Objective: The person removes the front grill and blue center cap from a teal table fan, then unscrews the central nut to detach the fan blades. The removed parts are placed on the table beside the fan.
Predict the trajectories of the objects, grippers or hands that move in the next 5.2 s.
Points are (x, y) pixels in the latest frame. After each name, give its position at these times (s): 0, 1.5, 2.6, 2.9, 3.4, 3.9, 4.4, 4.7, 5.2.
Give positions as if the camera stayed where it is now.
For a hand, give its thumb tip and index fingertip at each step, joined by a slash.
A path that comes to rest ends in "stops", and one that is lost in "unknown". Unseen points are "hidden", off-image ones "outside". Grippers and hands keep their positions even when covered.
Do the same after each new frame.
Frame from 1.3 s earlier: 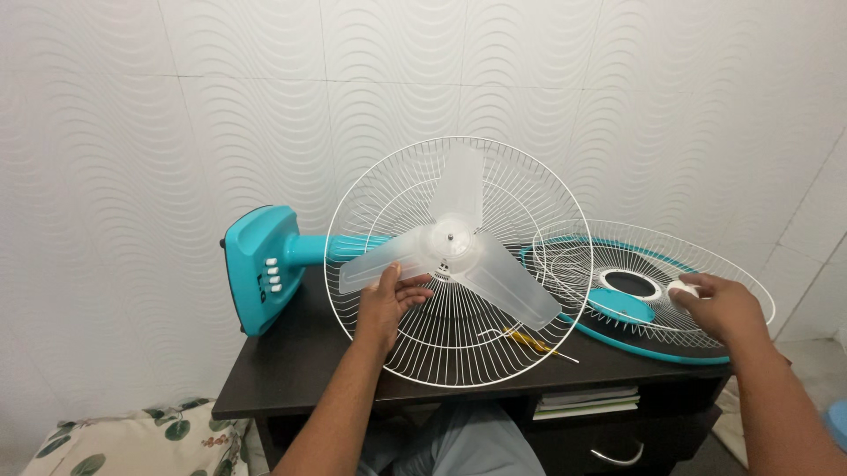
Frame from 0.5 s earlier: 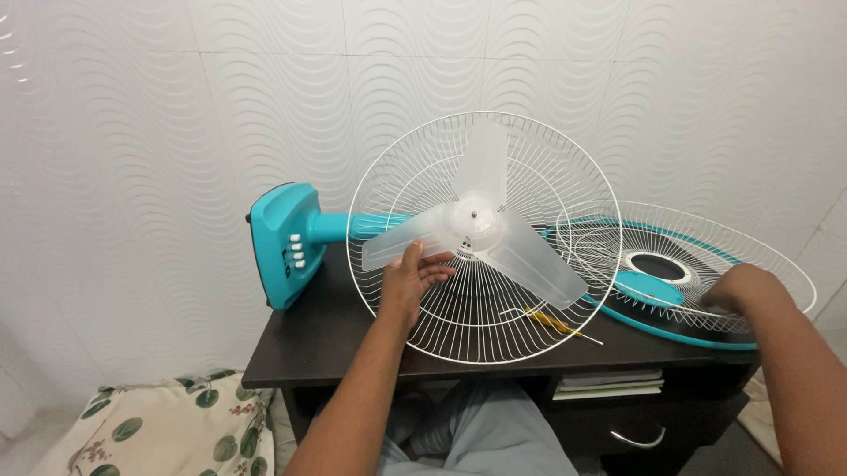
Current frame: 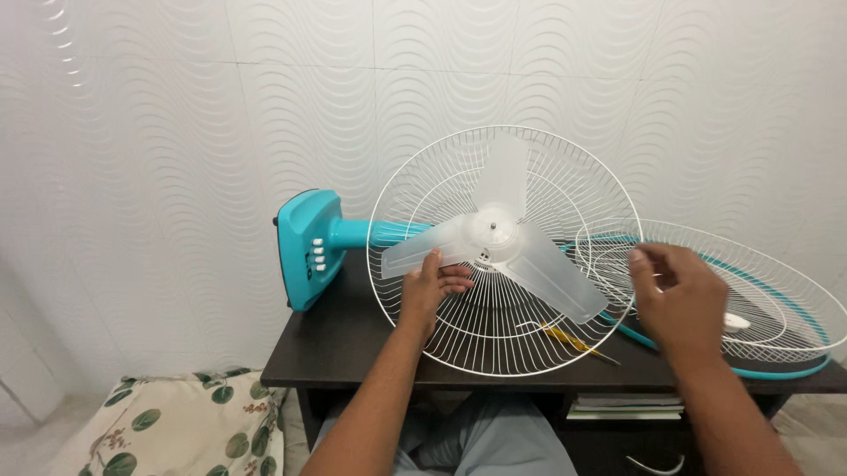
left hand: (435, 253)/(455, 261) (506, 299)/(474, 250) (507, 300)/(473, 253) (504, 301)/(476, 254) (505, 301)/(476, 253) (505, 300)/(477, 251) (507, 300)/(478, 251) (507, 299)/(478, 250) (502, 305)/(480, 259)
right hand: (636, 258)/(644, 251) (512, 306)/(553, 271) (508, 305)/(556, 272) (498, 277)/(541, 218) (476, 248)/(509, 199) (478, 247)/(507, 199) (474, 247)/(509, 201) (474, 243)/(509, 201) (486, 277)/(509, 210)

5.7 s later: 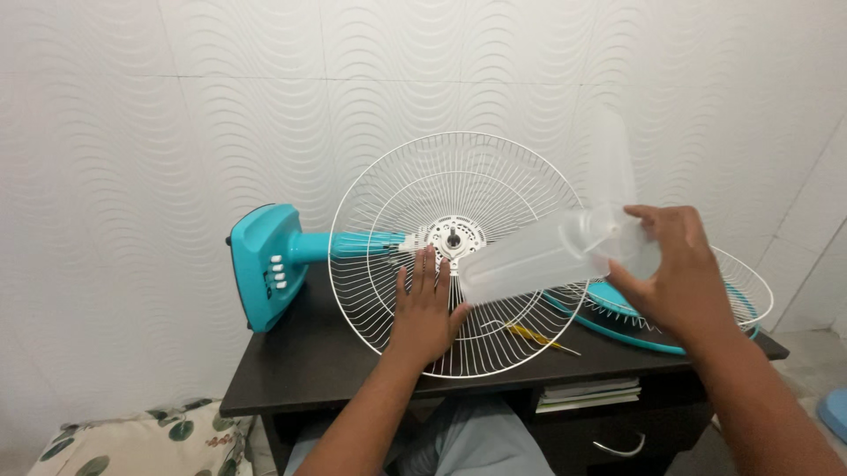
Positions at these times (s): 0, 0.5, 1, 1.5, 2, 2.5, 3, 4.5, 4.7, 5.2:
translucent three-blade fan propeller: (607, 234) (681, 232) (647, 254) (642, 264) (634, 264) stops
left hand: (466, 307)/(441, 259) (470, 304)/(441, 257) (470, 303)/(441, 255) (471, 304)/(442, 256) (471, 304)/(441, 256) (466, 305)/(437, 259) (461, 310)/(435, 265) (440, 270)/(424, 233) (438, 269)/(424, 236) (435, 274)/(438, 247)
right hand: (606, 272)/(632, 216) (657, 238)/(690, 224) (629, 271)/(657, 255) (625, 270)/(650, 256) (615, 198)/(626, 190) (444, 244)/(458, 209) (450, 263)/(460, 232) (450, 271)/(466, 238) (452, 272)/(460, 238) (454, 276)/(472, 242)

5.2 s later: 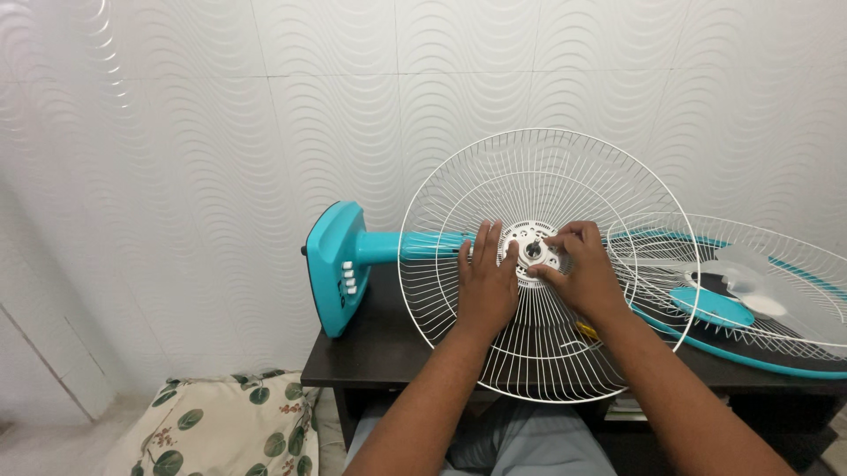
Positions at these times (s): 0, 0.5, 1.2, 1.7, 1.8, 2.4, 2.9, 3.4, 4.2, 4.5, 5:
left hand: (509, 271)/(513, 244) (512, 276)/(521, 236) (524, 267)/(521, 242) (519, 269)/(524, 251) (520, 269)/(525, 252) (516, 274)/(520, 232) (522, 281)/(523, 235) (527, 280)/(519, 248) (514, 279)/(519, 252) (516, 281)/(522, 239) (524, 284)/(526, 236)
right hand: (529, 275)/(550, 241) (525, 270)/(554, 248) (537, 273)/(540, 246) (558, 265)/(548, 239) (555, 264)/(551, 238) (518, 260)/(540, 240) (529, 270)/(543, 233) (541, 269)/(549, 239) (519, 262)/(551, 244) (522, 262)/(543, 243) (528, 268)/(557, 244)

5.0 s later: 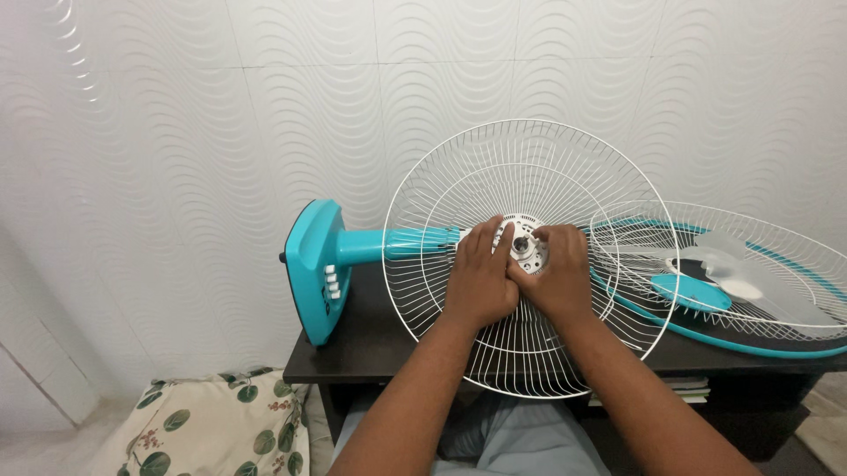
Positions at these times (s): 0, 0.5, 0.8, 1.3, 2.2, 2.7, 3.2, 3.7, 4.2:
left hand: (506, 275)/(507, 227) (510, 275)/(501, 241) (509, 279)/(506, 261) (510, 280)/(512, 231) (505, 272)/(502, 232) (497, 268)/(496, 234) (507, 289)/(505, 226) (503, 277)/(497, 236) (501, 278)/(499, 224)
right hand: (510, 259)/(537, 234) (524, 262)/(529, 230) (533, 257)/(532, 227) (509, 261)/(530, 229) (535, 257)/(536, 231) (501, 257)/(536, 237) (501, 256)/(520, 232) (518, 261)/(533, 231) (503, 255)/(530, 232)

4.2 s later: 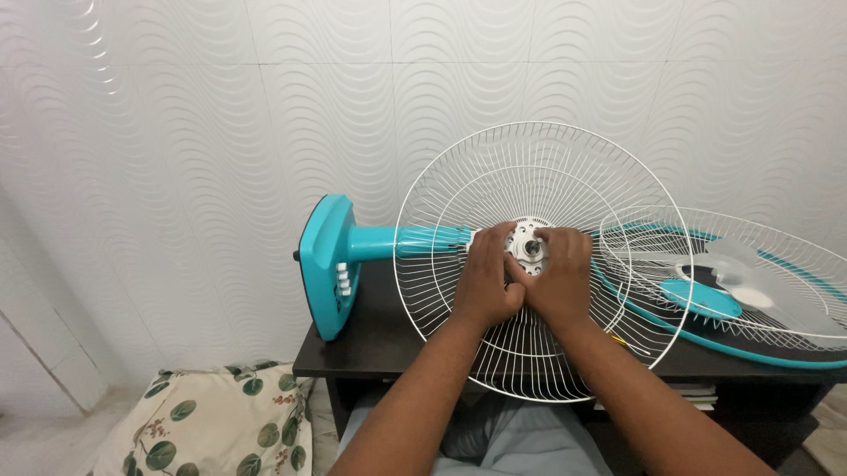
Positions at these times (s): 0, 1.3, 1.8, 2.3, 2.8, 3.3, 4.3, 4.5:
right hand: (514, 259)/(542, 237) (521, 266)/(562, 223) (534, 259)/(548, 228) (518, 267)/(531, 231) (538, 263)/(552, 226) (518, 260)/(542, 234) (519, 267)/(539, 224) (537, 263)/(550, 224)

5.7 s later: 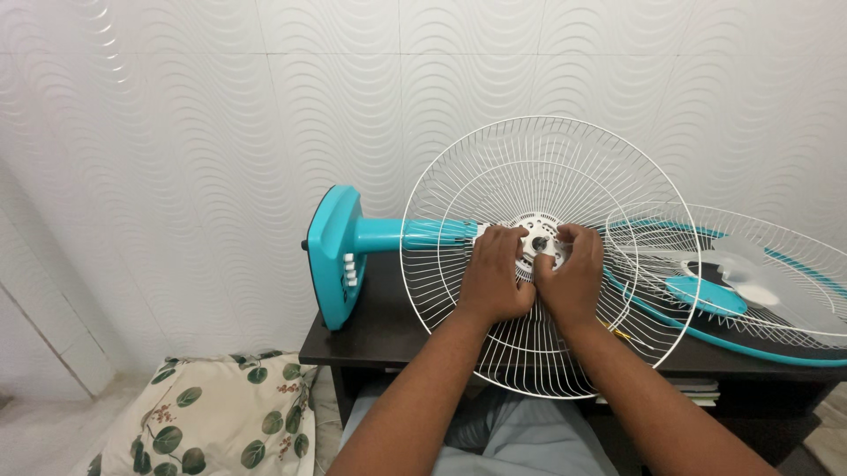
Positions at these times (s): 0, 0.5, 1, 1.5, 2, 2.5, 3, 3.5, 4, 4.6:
right hand: (547, 255)/(563, 230) (518, 252)/(547, 228) (519, 250)/(544, 226) (522, 254)/(544, 218) (541, 250)/(557, 221) (518, 254)/(537, 223) (534, 257)/(551, 222) (533, 250)/(554, 227) (519, 251)/(548, 225) (541, 251)/(558, 225)

